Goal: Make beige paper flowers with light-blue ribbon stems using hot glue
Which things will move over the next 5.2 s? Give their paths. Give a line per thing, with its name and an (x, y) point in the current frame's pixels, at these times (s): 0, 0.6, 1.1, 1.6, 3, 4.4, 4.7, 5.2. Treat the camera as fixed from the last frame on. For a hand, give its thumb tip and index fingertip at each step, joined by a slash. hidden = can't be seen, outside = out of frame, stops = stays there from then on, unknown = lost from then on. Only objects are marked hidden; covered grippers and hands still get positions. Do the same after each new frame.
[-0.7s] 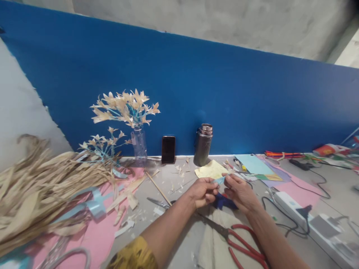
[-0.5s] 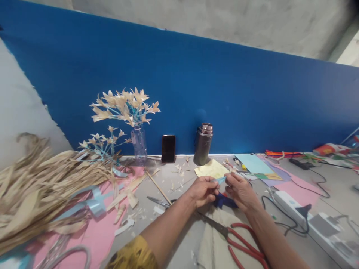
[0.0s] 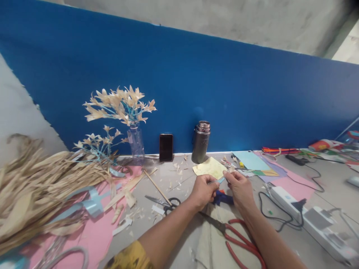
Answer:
beige paper flower with light-blue stem: (222, 179) (220, 179) (222, 178) (223, 179) (219, 179) (221, 180) (219, 182) (200, 164)
left hand: (223, 182)/(217, 185) (222, 184)/(216, 185) (223, 179)/(216, 185) (222, 183)/(218, 186) (220, 178)/(215, 183) (216, 176)/(216, 184) (220, 189)/(212, 190) (198, 176)/(196, 177)
right hand: (223, 171)/(231, 182) (224, 173)/(225, 176) (225, 170)/(225, 174) (225, 172)/(231, 179) (217, 177)/(221, 183) (223, 172)/(226, 179) (221, 174)/(225, 181) (224, 195)/(217, 185)

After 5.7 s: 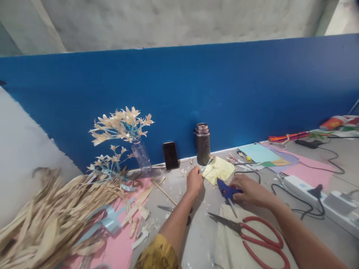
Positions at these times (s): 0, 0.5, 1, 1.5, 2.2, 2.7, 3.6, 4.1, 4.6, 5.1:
beige paper flower with light-blue stem: (207, 164) (205, 161) (209, 164) (210, 164) (210, 163) (210, 163) (209, 166) (209, 162) (230, 172) (232, 172)
blue hot glue gun: (228, 191) (230, 172) (225, 173) (226, 172) (226, 172) (225, 172) (227, 171) (225, 183) (233, 198) (233, 198)
left hand: (201, 175)/(202, 176) (203, 172)/(203, 173) (210, 171)/(206, 175) (210, 171)/(205, 175) (210, 172)/(205, 175) (210, 172)/(206, 175) (210, 172)/(206, 176) (210, 171)/(205, 174) (226, 182)/(220, 180) (226, 178)/(222, 181)
right hand: (235, 193)/(231, 191) (232, 174)/(227, 181) (226, 175)/(226, 185) (227, 175)/(228, 186) (226, 176)/(231, 187) (226, 176)/(233, 186) (226, 176)/(233, 186) (230, 192)/(232, 191) (232, 169)/(227, 171) (231, 169)/(239, 176)

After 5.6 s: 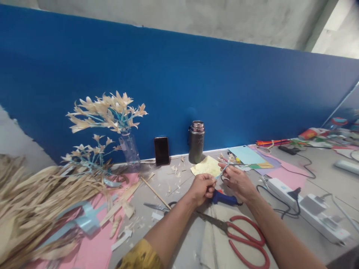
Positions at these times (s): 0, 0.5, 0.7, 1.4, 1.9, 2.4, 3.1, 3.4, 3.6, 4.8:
beige paper flower with light-blue stem: (225, 169) (230, 170) (230, 170) (228, 169) (227, 168) (220, 171) (198, 162) (199, 161) (199, 161) (203, 161)
blue hot glue gun: (223, 198) (223, 198) (223, 198) (223, 198) (223, 198) (223, 198) (218, 184) (217, 173) (215, 174) (214, 176)
left hand: (220, 179)/(214, 182) (222, 181)/(221, 187) (220, 182)/(220, 187) (219, 178)/(217, 181) (219, 182)/(216, 182) (210, 178)/(207, 178) (196, 169)/(193, 172) (196, 172)/(195, 172) (196, 173)/(195, 172) (199, 171)/(198, 173)
right hand: (225, 167)/(221, 169) (226, 166)/(232, 177) (225, 167)/(230, 176) (224, 168)/(230, 177) (224, 168)/(227, 176) (221, 172)/(219, 171) (222, 190)/(219, 188) (220, 176)/(216, 182) (217, 178)/(214, 185) (214, 179)/(216, 189)

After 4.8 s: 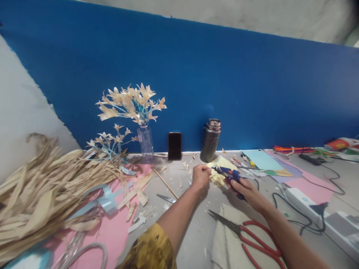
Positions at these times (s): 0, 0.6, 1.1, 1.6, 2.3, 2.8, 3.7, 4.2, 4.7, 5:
beige paper flower with light-blue stem: (217, 161) (217, 160) (217, 159) (236, 173) (246, 174) (251, 170) (268, 174) (243, 176) (216, 178) (198, 179)
blue hot glue gun: (233, 176) (235, 176) (230, 189) (233, 200) stops
short pale-blue ribbon strip: (171, 210) (171, 210) (171, 210) (171, 210) (171, 210) (171, 210) (171, 210) (171, 210) (179, 203) (185, 199)
left hand: (212, 170)/(211, 172) (213, 171)/(211, 173) (213, 168)/(210, 170) (230, 178)/(224, 179) (231, 183)/(235, 186) (231, 181)/(231, 183) (125, 239)/(127, 246) (161, 214)/(166, 212) (167, 202)/(167, 201) (178, 205)/(176, 205)
right hand: (230, 180)/(230, 190) (231, 180)/(233, 190) (232, 195)/(230, 193) (237, 172)/(233, 172) (241, 170)/(245, 181) (238, 175)/(241, 179) (267, 166)/(274, 174) (252, 169)/(257, 173) unknown

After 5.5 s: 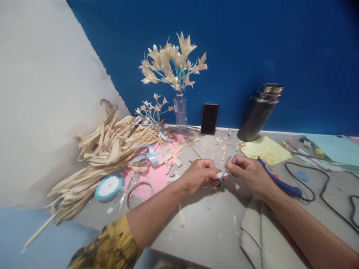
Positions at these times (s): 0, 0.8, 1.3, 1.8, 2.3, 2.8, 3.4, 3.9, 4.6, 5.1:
beige paper flower with light-blue stem: (232, 158) (233, 158) (231, 159) (231, 163) (230, 165) (233, 164) (232, 164) (244, 158) (258, 149) (241, 154)
short pale-blue ribbon strip: (221, 176) (222, 176) (225, 180) (226, 186) (227, 190) (228, 188) (228, 183) (227, 185) hidden hidden
left hand: (220, 179)/(214, 176) (228, 178)/(223, 168) (228, 182)/(221, 179) (227, 188)/(220, 187) (225, 191)/(221, 192) (230, 190)/(229, 186) (230, 183)/(222, 183) (224, 184)/(223, 188) (215, 168)/(216, 181) (223, 180)/(218, 182)
right hand: (225, 164)/(232, 172) (225, 165)/(232, 173) (225, 168)/(232, 176) (225, 170)/(232, 179) (224, 173)/(231, 180) (226, 169)/(233, 177) (225, 167)/(232, 175) (237, 159)/(243, 169) (247, 154)/(246, 162) (224, 173)/(225, 176)

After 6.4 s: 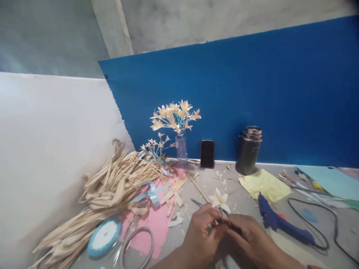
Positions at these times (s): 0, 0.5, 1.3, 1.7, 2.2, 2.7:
beige paper flower with light-blue stem: (220, 205) (215, 212) (223, 216) (250, 182) (229, 165) (233, 160)
left hand: (226, 225)/(230, 226) (226, 225)/(228, 226) (206, 198)/(205, 210) (190, 202)/(192, 230) (193, 221)/(198, 233) (195, 214)/(198, 226)
right hand: (222, 229)/(224, 237) (221, 231)/(227, 241) (229, 216)/(231, 225) (242, 188)/(244, 195) (235, 178)/(235, 182) (236, 178)/(235, 181)

